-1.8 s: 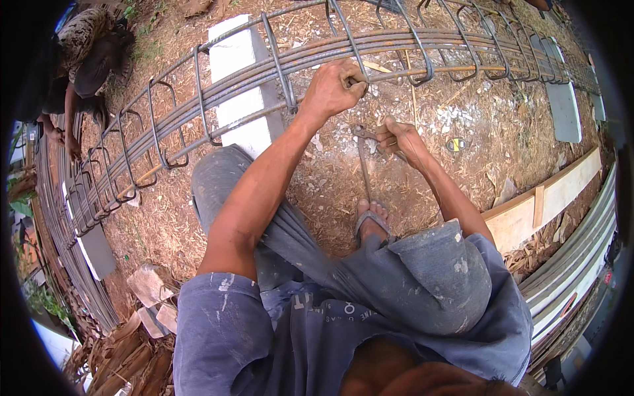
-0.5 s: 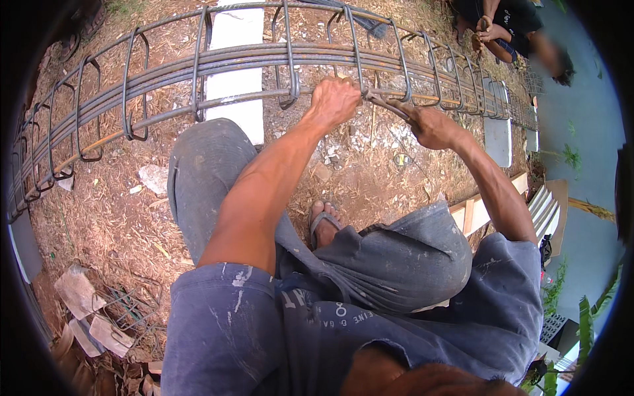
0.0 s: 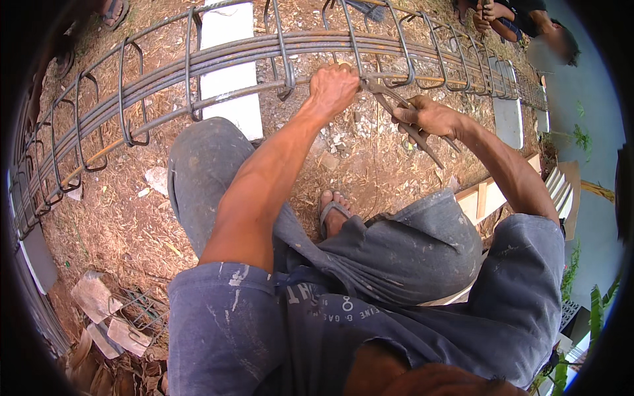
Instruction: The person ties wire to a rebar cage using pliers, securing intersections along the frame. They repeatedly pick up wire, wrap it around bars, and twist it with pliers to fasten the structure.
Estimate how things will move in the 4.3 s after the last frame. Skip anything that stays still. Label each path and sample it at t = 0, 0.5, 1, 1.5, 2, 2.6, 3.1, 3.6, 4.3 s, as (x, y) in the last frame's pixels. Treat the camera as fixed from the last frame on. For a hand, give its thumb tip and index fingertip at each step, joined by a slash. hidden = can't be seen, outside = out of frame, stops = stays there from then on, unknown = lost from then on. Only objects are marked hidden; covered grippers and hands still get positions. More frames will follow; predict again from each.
long steel pliers: (401, 113) (406, 116) (417, 129) (403, 121) (415, 180) (433, 147) stops
thin tie wire: (359, 84) hidden hidden hidden hidden hidden (385, 78) (386, 77) (391, 78)
left hand: (355, 84)/(344, 78) (394, 106)/(398, 96) (410, 121)/(416, 112) (403, 134)/(406, 127) (373, 163)/(383, 163) (398, 81)/(404, 55) (393, 84)/(390, 56) (393, 81)/(395, 61) (392, 79)/(396, 76)
right hand: (393, 113)/(400, 125) (402, 130)/(416, 108) (411, 152)/(425, 123) (411, 156)/(410, 147) (408, 181)/(393, 188) (393, 122)/(388, 113) (385, 77)/(375, 72) (385, 79)/(378, 75) (396, 80)/(386, 78)

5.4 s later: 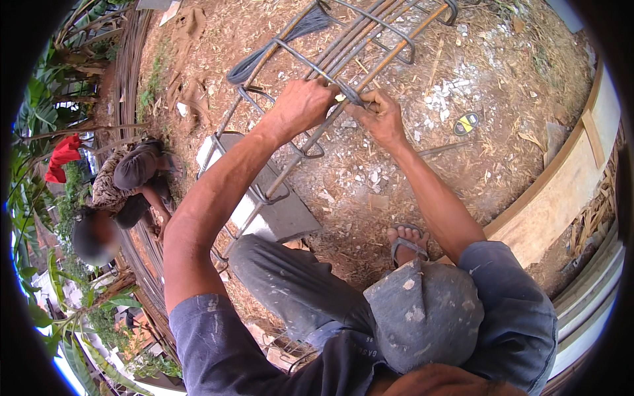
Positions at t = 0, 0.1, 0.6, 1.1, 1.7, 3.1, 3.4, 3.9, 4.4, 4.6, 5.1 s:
long steel pliers: (428, 152) (428, 152) (428, 152) (428, 152) (419, 164) (414, 112) (410, 101) (414, 106) (406, 117) (401, 126) (393, 162)
thin tie wire: (351, 101) (346, 100) (360, 108) (355, 99) (366, 141) hidden hidden (374, 119) hidden hidden hidden
left hand: (325, 101)/(323, 99) (328, 99)/(323, 96) (348, 109)/(348, 105) (356, 103)/(351, 104) (377, 131)/(374, 126) (386, 88)/(408, 87) (385, 73)/(403, 77) (396, 107)/(386, 106) (365, 103)/(349, 80) (366, 103)/(350, 81) (350, 96)/(345, 77)
right hand: (344, 112)/(353, 107) (341, 112)/(350, 106) (367, 116)/(365, 116) (377, 75)/(378, 77) (438, 171)/(425, 141) (423, 113)/(428, 105) (451, 122)/(435, 85) (442, 113)/(452, 104) (431, 135)/(443, 139) (414, 143)/(422, 145) (396, 149)/(391, 171)

